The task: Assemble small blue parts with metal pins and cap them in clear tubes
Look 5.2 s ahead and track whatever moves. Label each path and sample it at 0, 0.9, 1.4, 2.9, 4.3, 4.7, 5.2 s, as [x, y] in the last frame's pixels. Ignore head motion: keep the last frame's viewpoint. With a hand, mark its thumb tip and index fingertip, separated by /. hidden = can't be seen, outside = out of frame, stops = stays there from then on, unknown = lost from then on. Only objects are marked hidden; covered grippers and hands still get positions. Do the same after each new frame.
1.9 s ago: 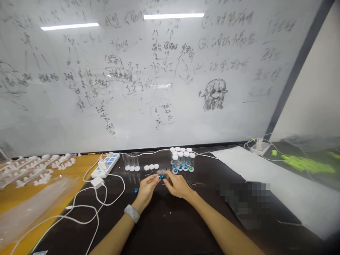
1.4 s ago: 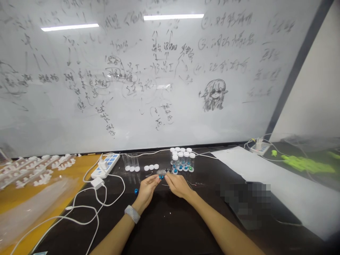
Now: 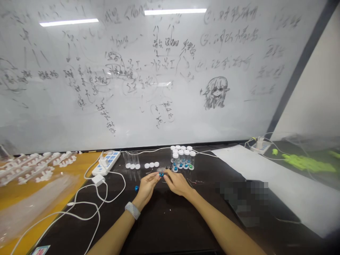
small blue part with metal pin: [161, 174] [161, 174] [161, 175] [165, 178] [168, 169] [166, 173] [168, 174]
clear tube with white base: [137, 160] [137, 160] [137, 160] hidden [164, 180] stops
left hand: [159, 176]/[158, 173] [159, 176]/[159, 173] [159, 176]/[159, 174] [144, 160]/[142, 156] [169, 179]/[166, 172] stops
right hand: [166, 176]/[164, 176] [166, 176]/[164, 176] [165, 177]/[164, 176] [166, 172]/[165, 173] [171, 164]/[171, 165] [169, 168]/[167, 162] [171, 165]/[169, 169]

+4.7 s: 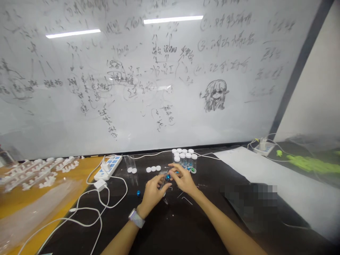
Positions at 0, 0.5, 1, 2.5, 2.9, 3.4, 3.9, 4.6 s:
small blue part with metal pin: [168, 177] [169, 178] [167, 180] [165, 191] stops
small metal hex key: hidden hidden hidden hidden [176, 185] [170, 186] [170, 180] hidden
right hand: [171, 172]/[169, 165] [173, 169]/[171, 172] [169, 173]/[168, 177] [178, 188]/[177, 187] [177, 186]/[177, 186] [176, 185]/[174, 185] [174, 182]/[171, 179] [170, 174]/[167, 174]

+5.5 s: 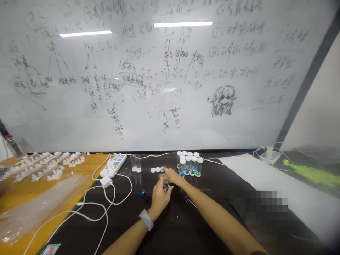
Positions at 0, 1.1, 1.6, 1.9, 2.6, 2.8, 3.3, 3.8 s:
small blue part with metal pin: [166, 188] hidden hidden hidden hidden [180, 182] [188, 177] hidden
clear tube with white base: [166, 185] [172, 183] [172, 185] [172, 185] [169, 185] [182, 177] [189, 173] hidden
white tube cap: [163, 169] [173, 174] [172, 175] [172, 176] [170, 177] [183, 167] [189, 164] [190, 163]
left hand: [171, 186]/[170, 182] [175, 189]/[172, 178] [177, 190]/[174, 180] [176, 189]/[175, 181] [173, 189]/[174, 181] [177, 191]/[173, 177] [177, 189]/[175, 185] [144, 159]/[140, 154]
right hand: [164, 177]/[162, 172] [175, 175]/[171, 170] [174, 177]/[169, 173] [174, 178]/[169, 174] [171, 183]/[168, 174] [182, 171]/[181, 163] [188, 168]/[188, 161] [182, 174]/[180, 167]

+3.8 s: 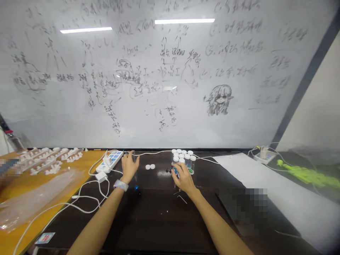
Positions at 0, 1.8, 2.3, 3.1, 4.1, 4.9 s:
small blue part: [137, 188] [160, 188] [162, 184] stops
straight metal pin: hidden hidden [170, 176] [164, 177] [163, 175] [162, 174]
left hand: [138, 157]/[134, 152] [163, 192]/[163, 187] [166, 186]/[164, 185] [166, 187]/[165, 183] [164, 186]/[164, 181] [165, 187]/[163, 180]
right hand: [174, 171]/[172, 164] [190, 189]/[189, 186] [172, 179]/[170, 175] [164, 177]/[163, 177] [166, 178]/[166, 176] [171, 213]/[168, 214]

